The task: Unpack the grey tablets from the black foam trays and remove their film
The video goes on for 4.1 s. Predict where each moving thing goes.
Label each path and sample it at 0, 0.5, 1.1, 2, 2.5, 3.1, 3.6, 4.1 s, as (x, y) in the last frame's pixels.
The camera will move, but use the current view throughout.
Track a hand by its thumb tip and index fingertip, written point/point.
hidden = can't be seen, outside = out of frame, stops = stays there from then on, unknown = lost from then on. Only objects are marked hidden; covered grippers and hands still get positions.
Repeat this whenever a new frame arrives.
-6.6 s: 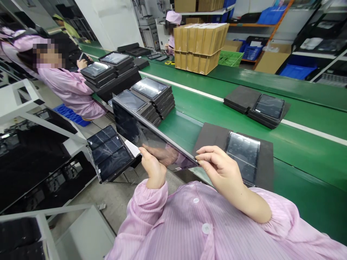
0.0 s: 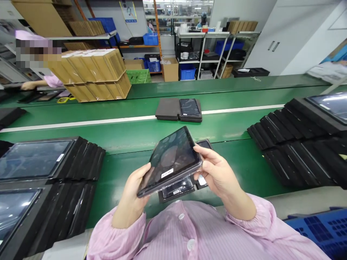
grey tablet: (170, 160) (178, 159) (177, 165) (177, 162) (186, 176) (206, 178) (197, 159) (192, 148)
left hand: (153, 165)/(158, 163) (151, 160)/(153, 164) (152, 167)/(153, 157) (166, 173)/(162, 153) (193, 215)/(180, 176) (190, 160)/(191, 175) unknown
right hand: (201, 164)/(196, 150) (210, 168)/(207, 157) (216, 183)/(213, 166) (202, 163)/(197, 153) (188, 147)/(187, 150) (187, 139)/(186, 152) unknown

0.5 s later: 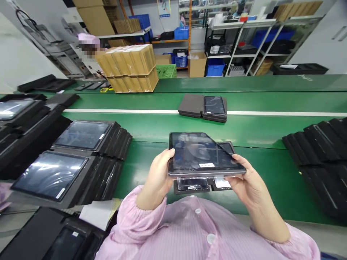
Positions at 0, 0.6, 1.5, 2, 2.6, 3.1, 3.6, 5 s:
grey tablet: (202, 154) (199, 159) (201, 156) (207, 172) (225, 178) (217, 160) (211, 149) (175, 117)
left hand: (177, 150)/(178, 154) (179, 156)/(179, 147) (192, 164)/(188, 145) (213, 210)/(203, 171) (216, 157)/(214, 172) unknown
right hand: (236, 169)/(234, 158) (242, 186)/(240, 167) (226, 163)/(221, 152) (214, 144)/(211, 147) (213, 136)/(210, 148) unknown

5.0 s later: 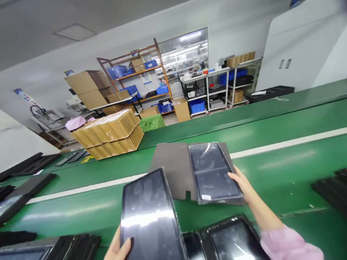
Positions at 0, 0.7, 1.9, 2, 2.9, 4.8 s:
grey tablet: (151, 220) outside (340, 240) stops
grey tablet: (214, 172) outside outside stops
grey tablet: (236, 244) hidden outside outside outside outside
black foam tray: (191, 172) outside outside stops
black foam tray: (202, 244) hidden outside outside outside outside
left hand: (128, 229)/(129, 219) outside/(233, 229) outside outside outside outside/(150, 238)

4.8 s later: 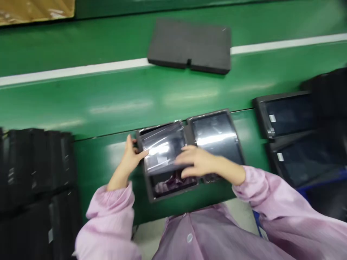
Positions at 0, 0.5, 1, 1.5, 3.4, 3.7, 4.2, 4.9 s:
grey tablet: (167, 160) (167, 160) (167, 160) (167, 160) (179, 188) (199, 197) (207, 238) (204, 194)
grey tablet: (216, 142) (216, 142) (216, 142) (216, 142) hidden (198, 197) (208, 240) (211, 194)
left hand: (148, 149)/(131, 132) (216, 179)/(215, 173) (179, 140)/(180, 143) (211, 178)/(215, 175) (158, 208)/(143, 181) (179, 242)/(164, 208) outside/(177, 247) (177, 157)/(171, 147)
right hand: (181, 178)/(175, 168) (226, 114)/(223, 105) (251, 146)/(247, 145) (220, 145)/(217, 145) (188, 182)/(185, 170) (224, 215)/(215, 183) (258, 243)/(242, 215) (200, 193)/(198, 164)

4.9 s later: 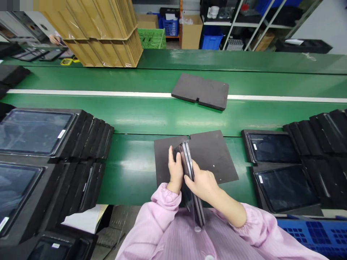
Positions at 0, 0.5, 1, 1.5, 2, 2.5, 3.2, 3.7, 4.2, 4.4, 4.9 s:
grey tablet: (190, 184) (182, 186) (180, 182) (179, 180) (178, 182) (177, 177) (174, 170) (176, 173) (179, 180) stops
grey tablet: (195, 183) (187, 186) (186, 184) (185, 182) (185, 184) (181, 180) (177, 170) (179, 175) (184, 181) (185, 180) (189, 178)
left hand: (178, 152)/(175, 147) (177, 153)/(175, 146) (178, 154)/(176, 147) (179, 156)/(177, 147) (178, 158)/(176, 146) (175, 164)/(171, 146) unknown
right hand: (187, 178)/(190, 161) (178, 152)/(176, 144) (179, 153)/(177, 147) (179, 157)/(177, 146) (178, 159)/(177, 145) (176, 165)/(171, 145) (176, 171)/(172, 145) (176, 164)/(172, 144) (182, 180)/(180, 155) (185, 185)/(182, 160) (189, 184)/(186, 163)

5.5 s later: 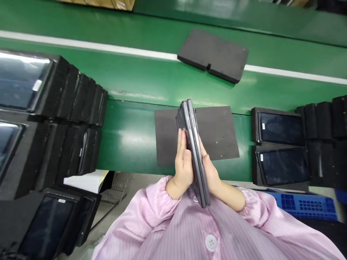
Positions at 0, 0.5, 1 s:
grey tablet: (192, 154) (237, 179) (234, 167)
grey tablet: (198, 152) (249, 179) (245, 166)
right hand: (205, 153)/(193, 133) (274, 182)/(236, 128) (241, 193)/(228, 123)

